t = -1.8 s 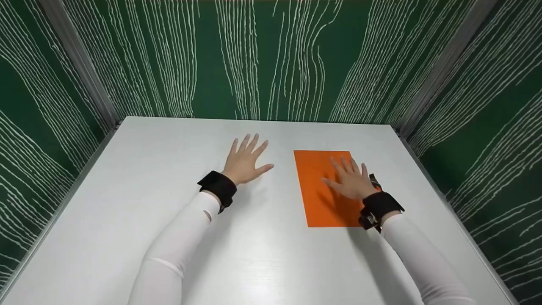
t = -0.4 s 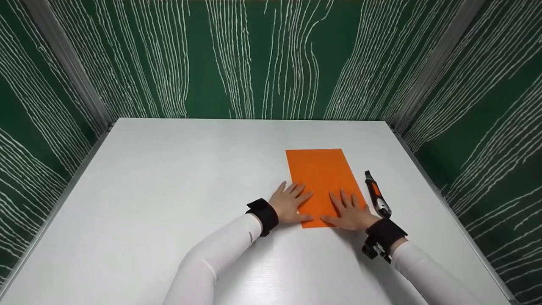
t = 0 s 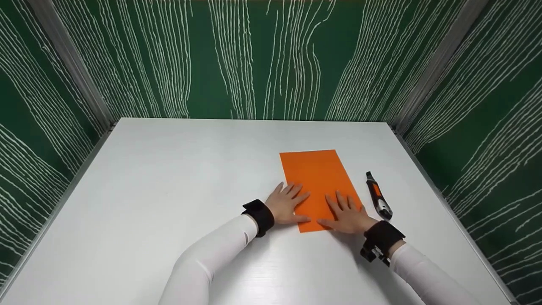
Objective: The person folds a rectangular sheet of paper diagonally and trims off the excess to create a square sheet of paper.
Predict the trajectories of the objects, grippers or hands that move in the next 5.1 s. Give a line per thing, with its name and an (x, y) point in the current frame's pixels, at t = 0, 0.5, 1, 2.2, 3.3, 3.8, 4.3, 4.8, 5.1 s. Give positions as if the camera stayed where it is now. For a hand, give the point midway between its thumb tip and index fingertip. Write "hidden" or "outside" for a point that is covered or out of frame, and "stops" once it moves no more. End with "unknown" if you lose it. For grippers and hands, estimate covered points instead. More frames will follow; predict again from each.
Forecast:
orange sheet of paper: (320, 188) (303, 194) (277, 206) (263, 215) (263, 213) stops
left hand: (320, 204) (302, 206) unknown
right hand: (332, 206) (321, 212) (301, 221) (289, 238) (289, 236) (288, 236) (288, 235) (290, 236) (299, 234)

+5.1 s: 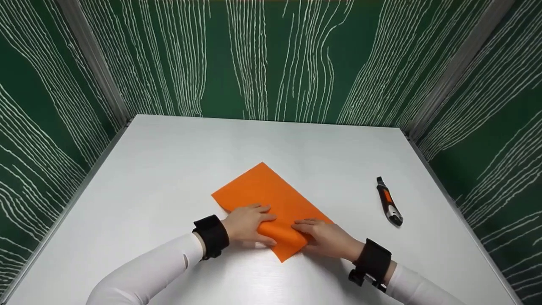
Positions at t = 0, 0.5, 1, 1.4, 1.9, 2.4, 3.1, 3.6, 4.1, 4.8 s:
orange sheet of paper: (272, 209) (270, 209) (265, 202) stops
left hand: (287, 229) (287, 237) (273, 229) (269, 220) (267, 208) (267, 208) (269, 205) (274, 203) (282, 200) (283, 199)
right hand: (307, 236) (311, 229) (314, 233) (319, 232) (324, 223) stops

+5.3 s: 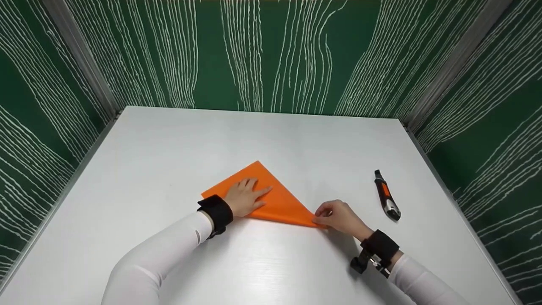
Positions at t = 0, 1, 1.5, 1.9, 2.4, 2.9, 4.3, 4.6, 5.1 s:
right hand: (325, 218) (324, 219) (314, 219) (304, 225) (305, 230) (320, 238) (328, 229) (330, 227) (331, 226)

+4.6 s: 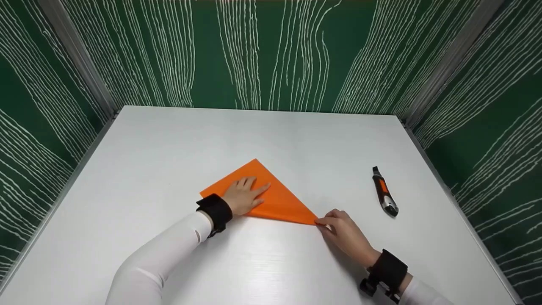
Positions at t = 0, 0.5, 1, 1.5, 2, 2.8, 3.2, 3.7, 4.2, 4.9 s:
right hand: (328, 224) (329, 223) (330, 223) (331, 223) (329, 220) (299, 237) (305, 234) (317, 235) (320, 234) (331, 231)

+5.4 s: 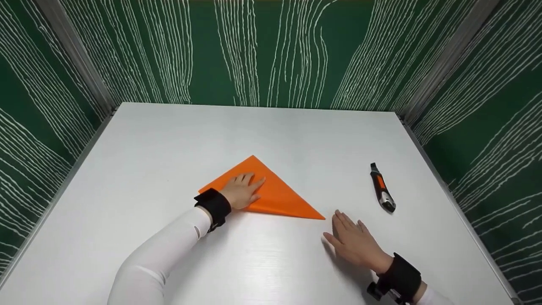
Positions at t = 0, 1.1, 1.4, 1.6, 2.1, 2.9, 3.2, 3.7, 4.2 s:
right hand: (339, 225) (293, 217) (292, 219) stops

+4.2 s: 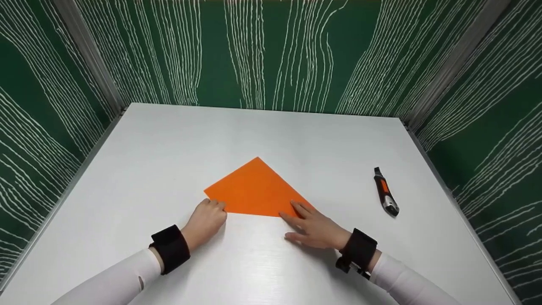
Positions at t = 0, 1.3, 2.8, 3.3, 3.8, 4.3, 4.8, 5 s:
left hand: (229, 214) (275, 213) (276, 209) (273, 208) (268, 207) (265, 207) (242, 198) (235, 193)
right hand: (294, 222) (295, 220) (304, 211) (320, 212) (330, 215) (328, 221) (330, 227) (330, 230)

